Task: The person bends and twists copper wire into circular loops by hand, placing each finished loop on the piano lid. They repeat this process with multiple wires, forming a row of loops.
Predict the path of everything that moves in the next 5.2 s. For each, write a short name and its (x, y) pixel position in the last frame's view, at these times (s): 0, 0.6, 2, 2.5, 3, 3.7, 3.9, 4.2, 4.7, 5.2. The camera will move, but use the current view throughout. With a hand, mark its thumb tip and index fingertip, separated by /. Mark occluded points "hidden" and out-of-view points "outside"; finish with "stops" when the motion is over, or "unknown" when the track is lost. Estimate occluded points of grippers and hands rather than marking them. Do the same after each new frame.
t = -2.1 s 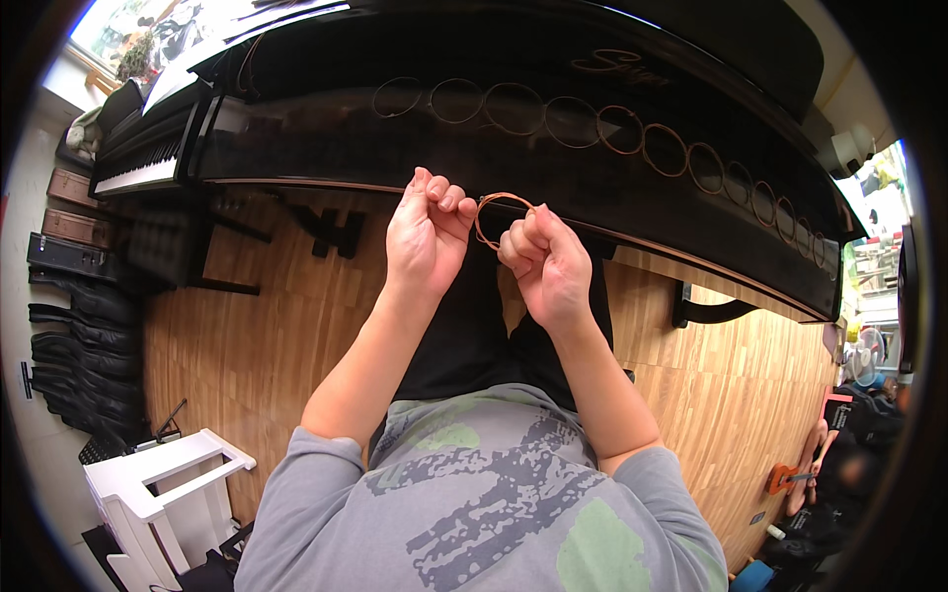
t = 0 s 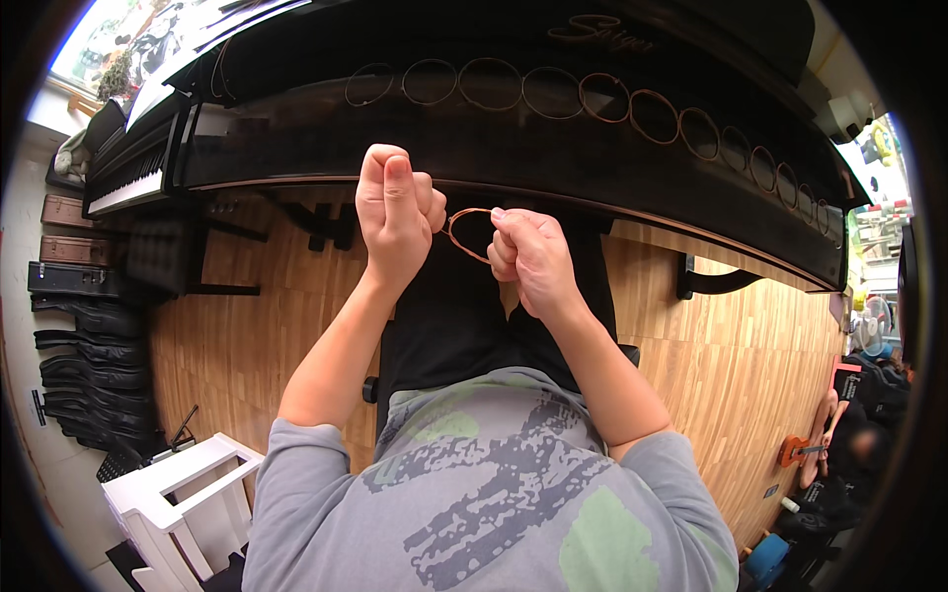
small copper wire coil: (477, 235) (490, 224) (502, 184) (501, 186) (499, 193) (508, 194) (502, 182) (498, 177) (514, 176) (549, 219)
left hand: (393, 162)/(411, 179) (411, 169)/(411, 171) (434, 155)/(492, 165) (451, 156)/(471, 176) (457, 157)/(479, 179) (489, 180)/(510, 199) (492, 189)/(506, 204) (492, 194)/(499, 197) (489, 175)/(499, 167) (549, 178)/(553, 191)
right hand: (498, 206)/(520, 247) (516, 203)/(537, 246) (534, 152)/(527, 146) (536, 189)/(515, 178) (562, 195)/(536, 167) (546, 195)/(537, 183) (553, 193)/(544, 180) (543, 221)/(529, 193) (580, 225)/(571, 190) (585, 220)/(569, 180)

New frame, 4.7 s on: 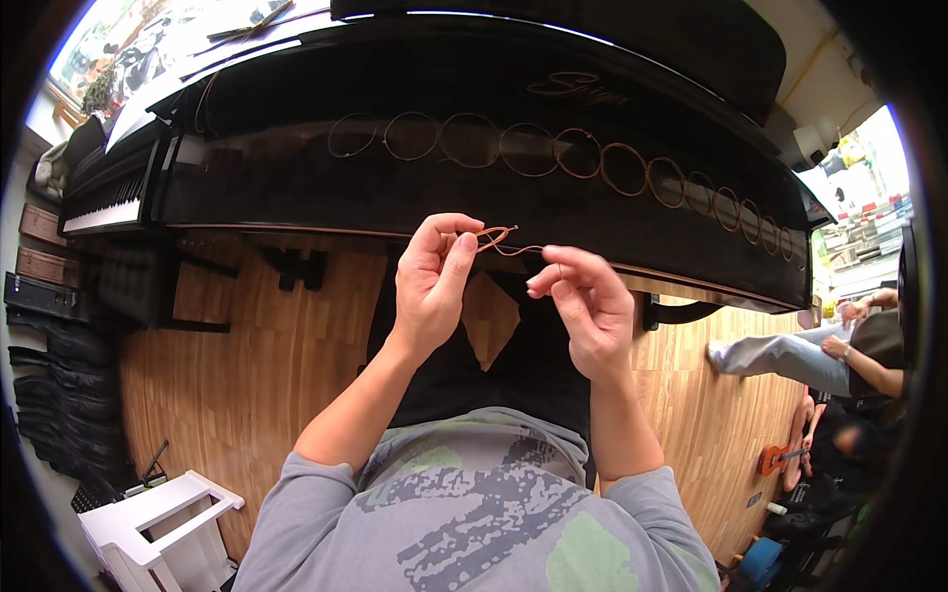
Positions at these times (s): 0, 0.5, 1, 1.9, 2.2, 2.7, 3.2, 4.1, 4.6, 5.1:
small copper wire coil: (493, 238) (526, 280) (530, 295) (540, 294) (546, 298) (546, 298) (541, 291) (492, 318) (492, 268) (493, 257)
left hand: (469, 237)/(478, 228) (525, 239)/(528, 250) (527, 244)/(538, 272) (553, 246)/(555, 270) (557, 249)/(556, 269) (550, 254)/(550, 277) (542, 297)/(535, 293) (482, 290)/(483, 304) (475, 230)/(480, 250) (476, 221)/(482, 243)
right hand: (554, 285)/(547, 253) (560, 282)/(548, 250) (578, 262)/(569, 237) (569, 276)/(561, 269) (571, 265)/(569, 256) (569, 269)/(569, 258) (552, 281)/(548, 282) (508, 328)/(512, 288) (532, 288)/(533, 272) (555, 284)/(557, 279)

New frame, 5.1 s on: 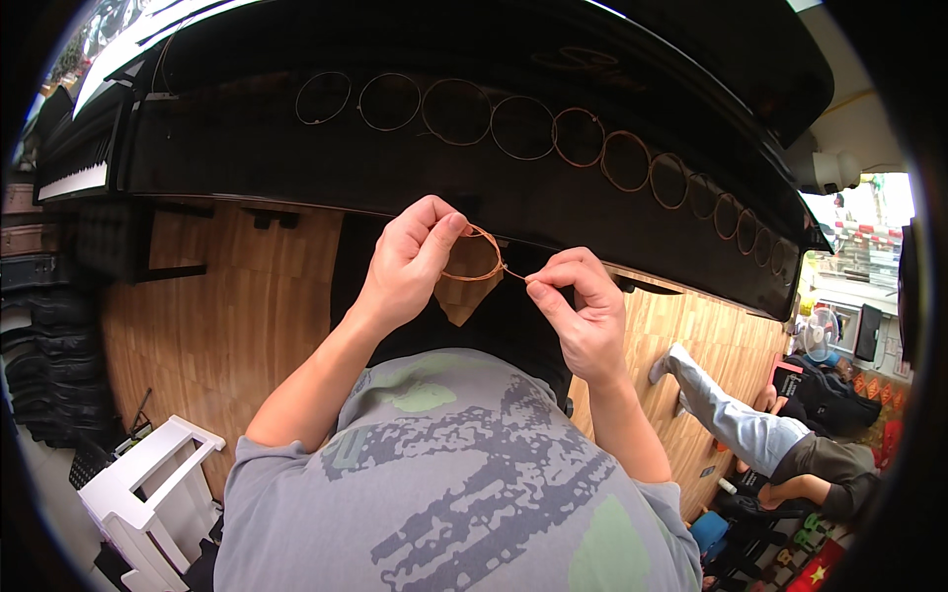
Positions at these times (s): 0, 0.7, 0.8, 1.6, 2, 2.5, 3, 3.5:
small copper wire coil: (471, 253) (505, 223) (511, 209) (316, 194) (270, 105) (264, 119) (270, 107) (265, 102)
left hand: (456, 212)/(460, 234) (461, 185)/(497, 195) (448, 178)/(501, 187) (310, 160)/(292, 150) (293, 128)/(277, 62) (277, 132)/(265, 115) (277, 75)/(266, 82) (278, 119)/(250, 86)
right hand: (532, 289)/(535, 285) (525, 244)/(524, 220) (542, 224)/(532, 215) (457, 270)/(469, 225) (485, 256)/(491, 224) (482, 262)/(482, 238) (468, 267)/(467, 248) (477, 265)/(477, 251)

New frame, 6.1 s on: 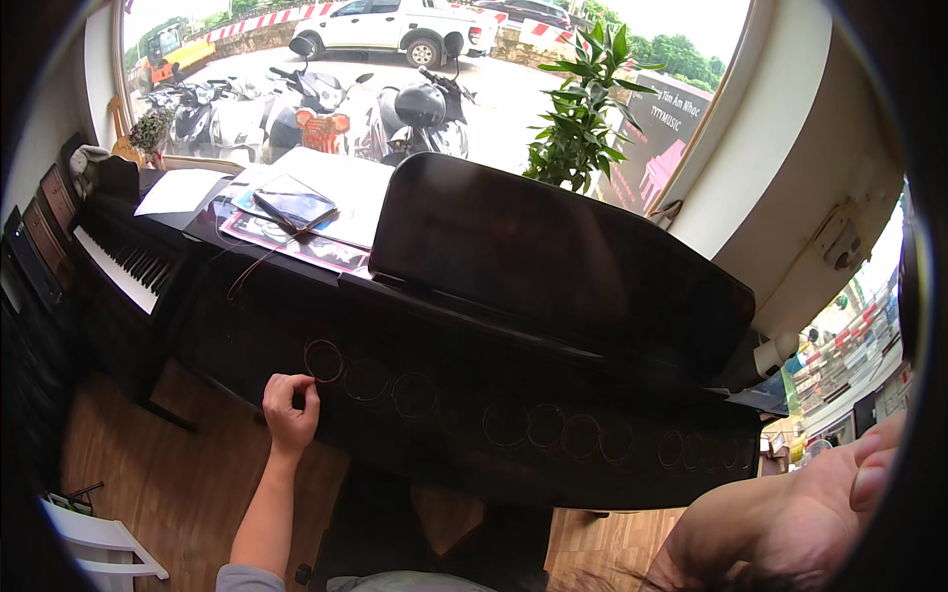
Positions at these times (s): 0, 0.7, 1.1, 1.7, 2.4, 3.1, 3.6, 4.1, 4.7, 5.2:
long golden copper wire: (255, 268) (255, 268) (255, 268) (266, 262) (275, 300) (286, 346) (324, 346) (273, 377) (299, 355) (228, 327)
left hand: (315, 381)/(316, 379) (302, 378)/(302, 375) (304, 366)/(301, 362) (259, 273)/(255, 270) (253, 346)/(258, 352) (274, 468)/(295, 469) (295, 317)/(293, 311) (275, 303)/(272, 303) (266, 296)/(265, 284) (239, 253)/(253, 248)

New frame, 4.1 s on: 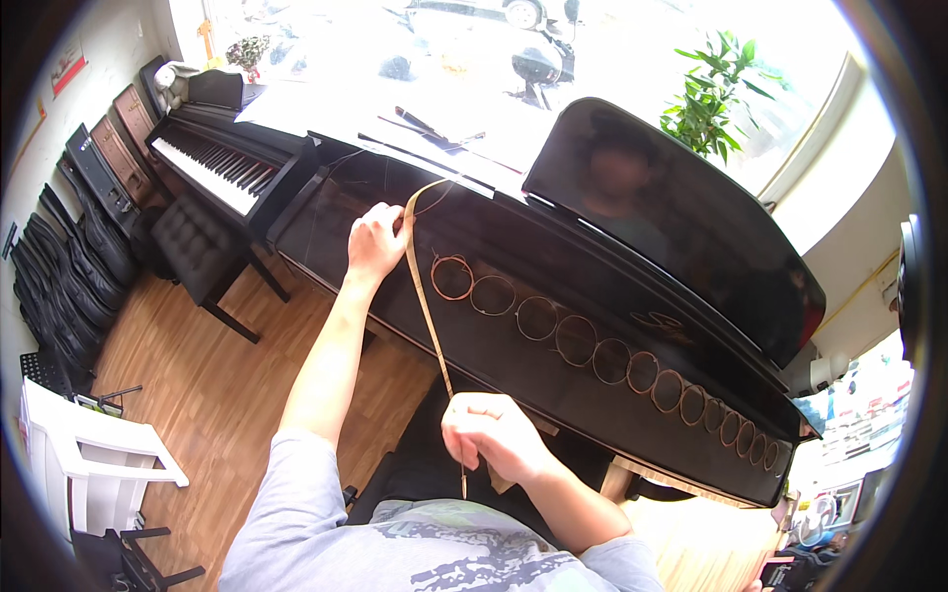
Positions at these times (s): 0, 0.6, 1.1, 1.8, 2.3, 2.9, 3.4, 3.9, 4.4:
long golden copper wire: (419, 281) (456, 260) (374, 228) (300, 118) (266, 139) (265, 158) (585, 441) (590, 526) (586, 508)
left hand: (411, 218)/(406, 218) (412, 206)/(410, 196) (404, 156)/(415, 156) (295, 123)/(316, 113) (218, 181)/(241, 161) (216, 218)/(245, 194) (367, 465)/(393, 442) (512, 495)/(523, 495) (577, 480)/(585, 476)
right hand: (452, 415)/(454, 440) (468, 400)/(463, 423) (459, 330)/(458, 313) (449, 158)/(467, 153) (494, 137)/(497, 138) (468, 133)/(494, 131) (539, 501)/(566, 380) (656, 551)/(641, 552) (526, 533)/(537, 527)

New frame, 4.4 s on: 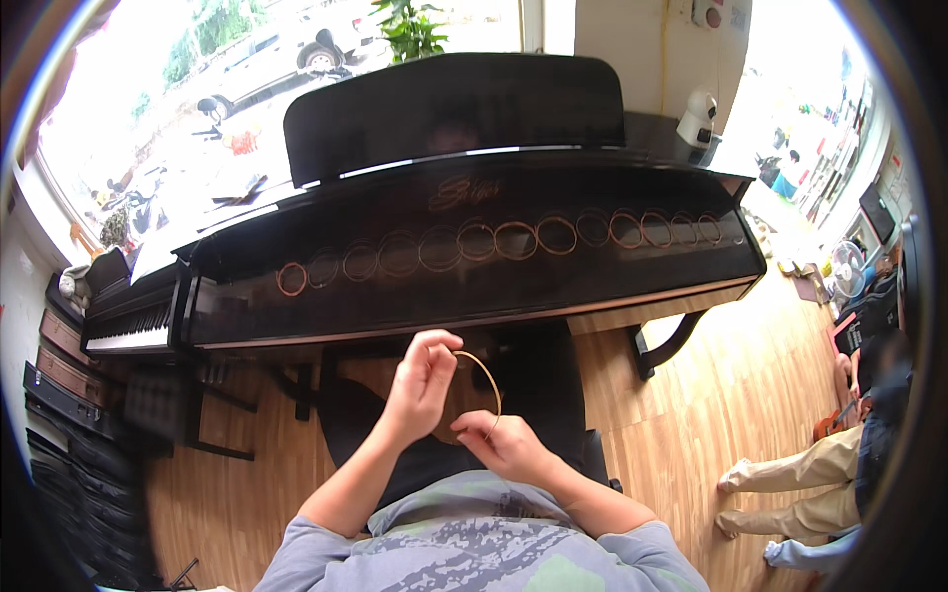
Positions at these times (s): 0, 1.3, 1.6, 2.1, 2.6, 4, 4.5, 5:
long golden copper wire: (490, 380) (461, 395) (458, 401) (469, 411) (483, 401) (485, 351) (487, 338) (489, 326)
left hand: (451, 357)/(455, 349) (462, 400)/(460, 391) (454, 402)/(452, 403) (455, 403)/(457, 394) (461, 404)/(466, 394) (368, 369)/(424, 378) (437, 375)/(430, 385) (437, 385)/(426, 395)
right hand: (458, 440)/(463, 428) (473, 400)/(473, 392) (460, 408)/(462, 402) (464, 410)/(465, 392) (482, 377)/(474, 369) (519, 328)/(523, 316) (513, 325)/(520, 303) (516, 318)/(517, 309)

